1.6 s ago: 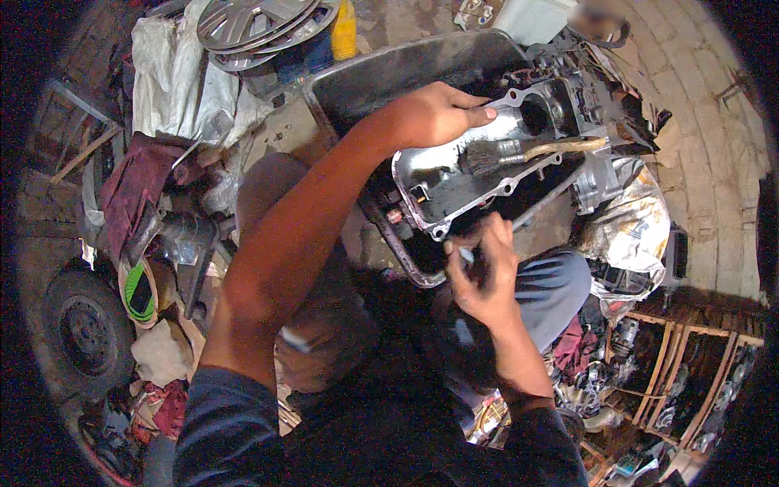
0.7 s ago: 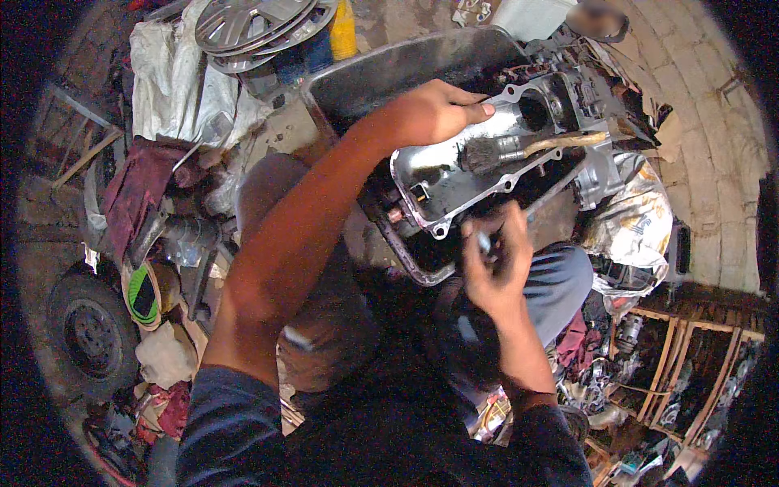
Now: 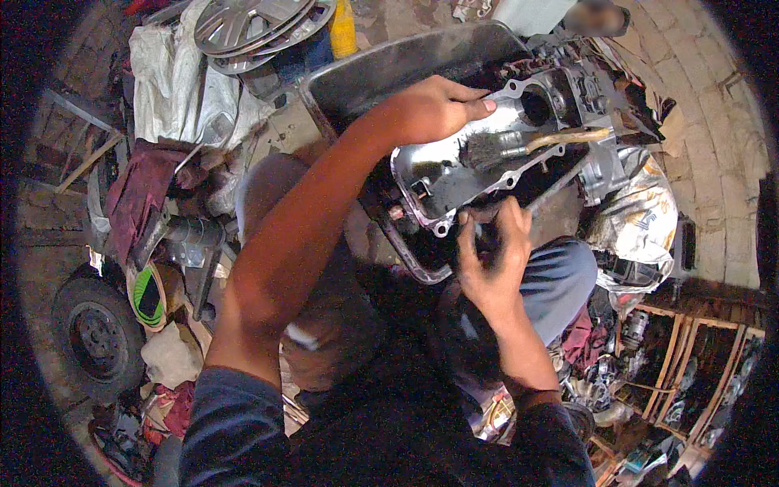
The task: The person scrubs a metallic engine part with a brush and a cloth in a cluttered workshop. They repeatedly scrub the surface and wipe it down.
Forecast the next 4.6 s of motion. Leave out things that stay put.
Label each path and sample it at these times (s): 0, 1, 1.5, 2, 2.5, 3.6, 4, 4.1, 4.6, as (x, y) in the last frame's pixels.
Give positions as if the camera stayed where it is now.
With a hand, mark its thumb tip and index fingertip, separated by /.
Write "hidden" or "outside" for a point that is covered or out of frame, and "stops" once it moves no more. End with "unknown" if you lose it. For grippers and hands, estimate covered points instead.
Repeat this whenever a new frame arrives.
small metal scraper blade: (481, 234) (473, 241) (466, 243) (467, 241) (487, 235) (469, 242) (482, 241) (482, 239) (465, 242)

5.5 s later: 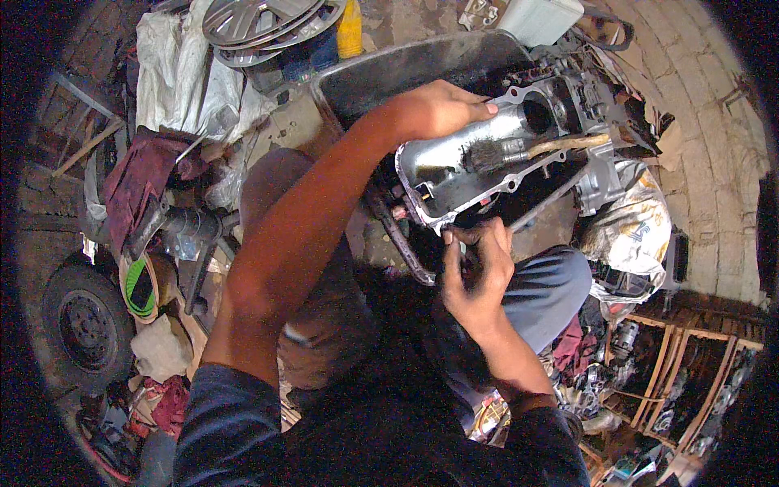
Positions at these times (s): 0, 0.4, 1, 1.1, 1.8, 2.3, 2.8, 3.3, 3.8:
small metal scraper blade: (464, 247) (465, 246) (473, 242) (468, 246) (464, 247) (468, 247) (486, 235) (470, 250) (464, 259)
right hand: (455, 235)/(462, 233) (451, 238)/(458, 237) (459, 232)/(463, 233) (459, 232)/(463, 233) (449, 241)/(452, 236) (450, 243)/(457, 241) (472, 235)/(476, 225) (459, 247)/(462, 239) (456, 253)/(460, 246)

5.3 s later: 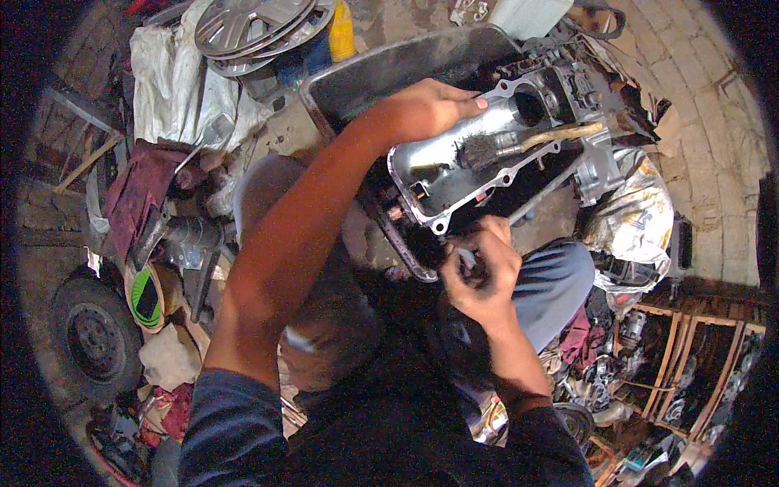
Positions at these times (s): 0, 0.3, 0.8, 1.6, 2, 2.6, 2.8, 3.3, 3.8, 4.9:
small metal scraper blade: (465, 254) (469, 246) (531, 211) (501, 211) (514, 204) (527, 207) (511, 214) (511, 215) (505, 220) (497, 216)
left hand: (489, 108)/(480, 107) (488, 107)/(481, 109) (489, 108)/(478, 109) (487, 110)/(477, 104) (486, 110)/(477, 104) (489, 110)/(481, 107) (489, 110)/(481, 105) (484, 110)/(475, 109) (469, 101)/(462, 108) (465, 103)/(468, 94)
right hand: (455, 247)/(460, 242) (457, 236)/(460, 229) (517, 206)/(528, 190) (500, 199)/(503, 193) (500, 195)/(504, 190) (518, 192)/(521, 189) (507, 197)/(509, 194) (507, 198)/(511, 198) (500, 202)/(506, 201) (487, 200)/(495, 209)

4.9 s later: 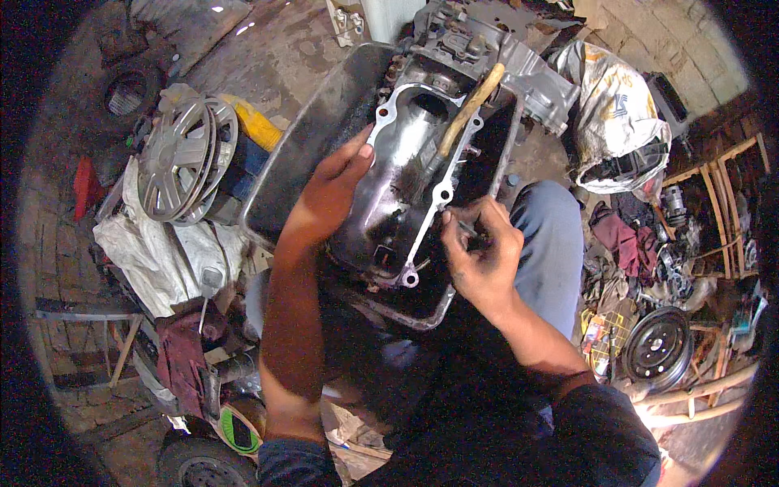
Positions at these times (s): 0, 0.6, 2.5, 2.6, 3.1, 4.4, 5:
right hand: (447, 219)/(459, 223) (445, 224)/(457, 227) (452, 217)/(464, 222) (447, 221)/(459, 226) (463, 209)/(471, 211) (452, 228)/(461, 227) (457, 225)/(461, 220)

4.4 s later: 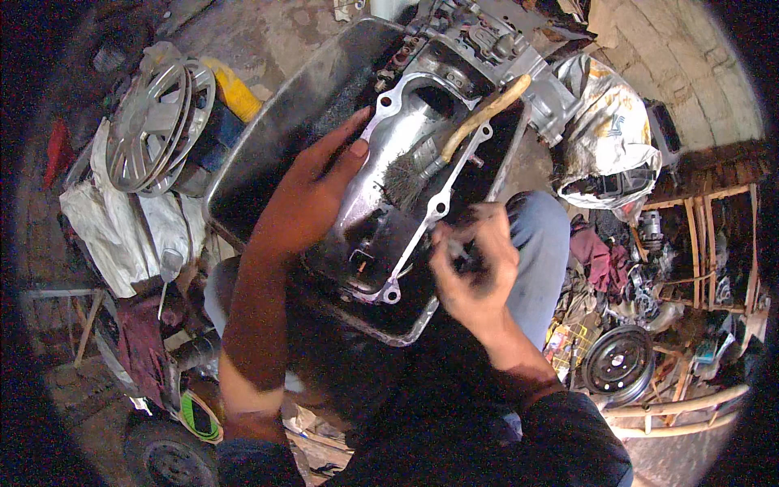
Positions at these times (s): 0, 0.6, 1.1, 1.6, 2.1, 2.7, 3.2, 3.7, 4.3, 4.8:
small metal scraper blade: (456, 247) (462, 233) (461, 238) (458, 242) (456, 246) (434, 287) (440, 284) (443, 272) (438, 275) (444, 280)
right hand: (437, 237)/(447, 239) (441, 234)/(448, 231) (438, 241)/(445, 239) (437, 237)/(450, 240) (434, 245)/(445, 244) (423, 288)/(425, 284) (420, 292)/(423, 280) (420, 279)/(422, 273) (417, 282)/(428, 278) (416, 288)/(426, 283)

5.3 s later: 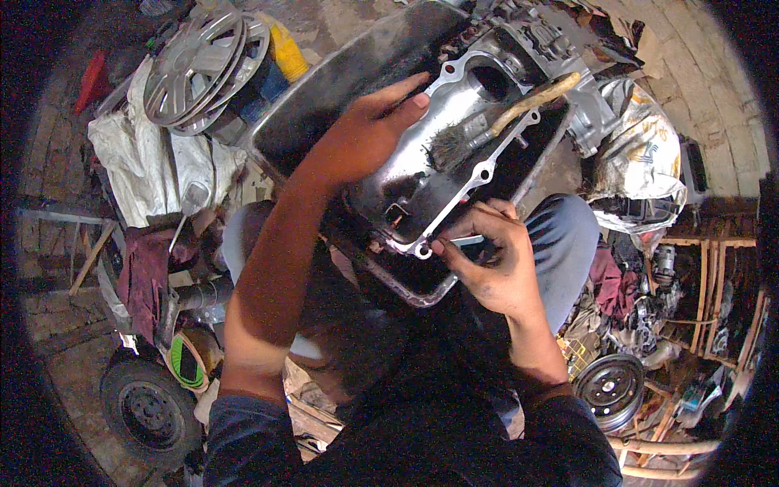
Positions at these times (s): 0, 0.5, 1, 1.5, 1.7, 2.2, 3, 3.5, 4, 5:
right hand: (439, 249)/(450, 244) (442, 247)/(452, 245) (441, 243)/(450, 241) (441, 235)/(453, 235) (441, 240)/(453, 241) (445, 239)/(456, 240) (440, 239)/(454, 237) (452, 236)/(459, 223) (445, 240)/(454, 235) (450, 244)/(455, 243)

